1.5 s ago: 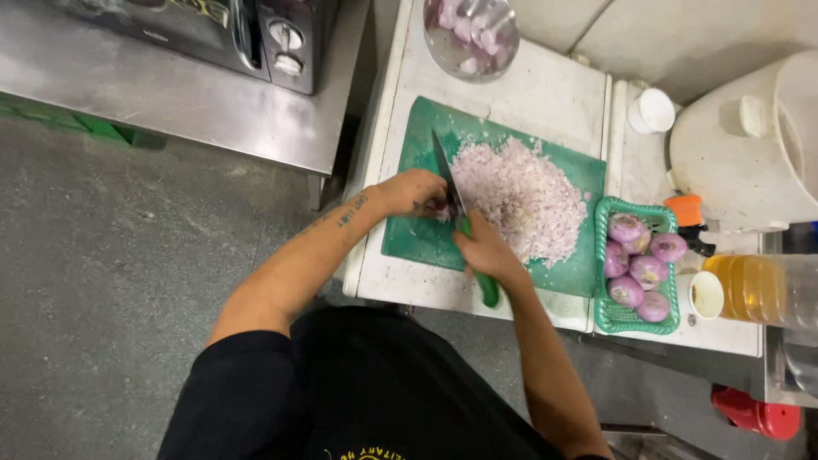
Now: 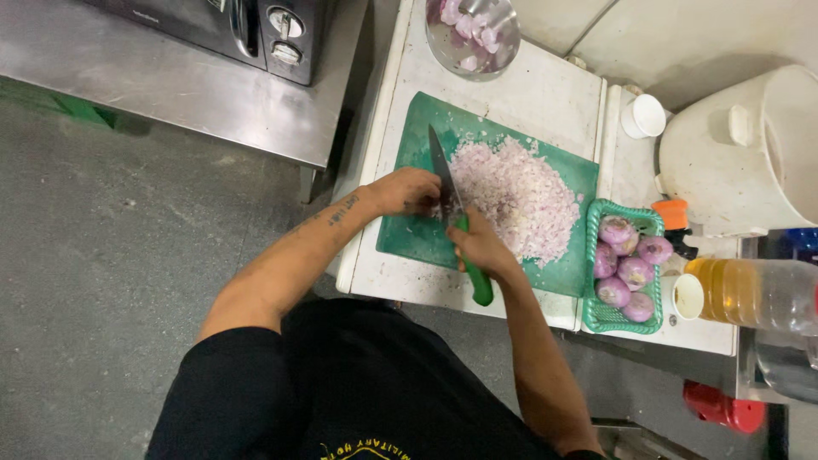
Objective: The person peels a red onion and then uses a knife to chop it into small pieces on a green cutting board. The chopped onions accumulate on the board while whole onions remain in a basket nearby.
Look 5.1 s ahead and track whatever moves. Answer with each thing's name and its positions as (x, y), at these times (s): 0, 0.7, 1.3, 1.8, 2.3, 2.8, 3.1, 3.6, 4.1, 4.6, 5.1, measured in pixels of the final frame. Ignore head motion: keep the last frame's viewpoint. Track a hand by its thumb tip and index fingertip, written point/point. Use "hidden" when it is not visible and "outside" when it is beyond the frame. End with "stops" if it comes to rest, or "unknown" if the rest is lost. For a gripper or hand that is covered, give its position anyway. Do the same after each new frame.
green-handled knife: (458, 215) (454, 211) (446, 211) (440, 210) (438, 211) (439, 209) (464, 201) (471, 232) (442, 255) (493, 219) (471, 214)
left hand: (430, 213)/(431, 205) (431, 212)/(431, 207) (424, 207)/(425, 207) (421, 207)/(424, 207) (418, 202)/(424, 204) (414, 205)/(423, 204) (412, 193)/(418, 189) (352, 183)/(350, 169) (335, 224)/(335, 215) (332, 237)/(332, 224) (466, 273)/(484, 234)
right hand: (450, 230)/(453, 223) (444, 227)/(448, 222) (439, 229)/(444, 220) (431, 228)/(439, 212) (429, 230)/(436, 215) (428, 228)/(432, 211) (460, 229)/(472, 205) (473, 257)/(476, 232) (446, 279)/(446, 248) (495, 246)/(497, 221) (480, 258)/(499, 239)

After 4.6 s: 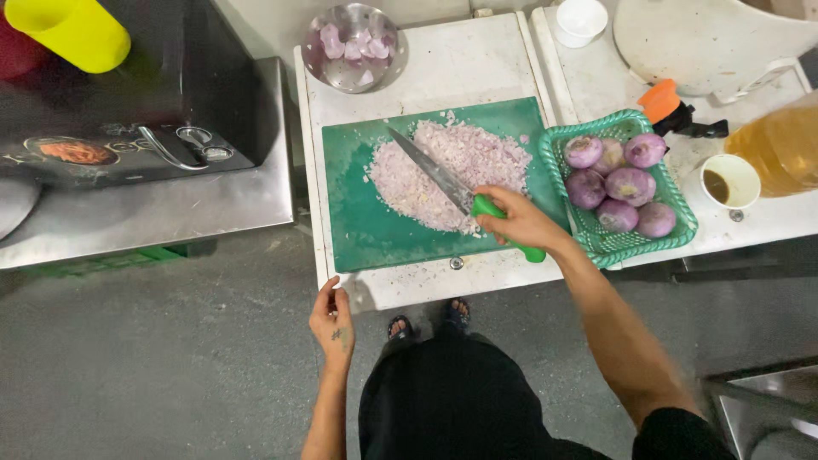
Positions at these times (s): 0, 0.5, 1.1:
green-handled knife: (465, 199) (438, 210) (554, 229)
left hand: (341, 292)/(337, 280) (458, 267)/(454, 225) (425, 206)/(426, 178)
right hand: (479, 224)/(472, 197) (469, 243)/(474, 219) (587, 267)/(597, 242)

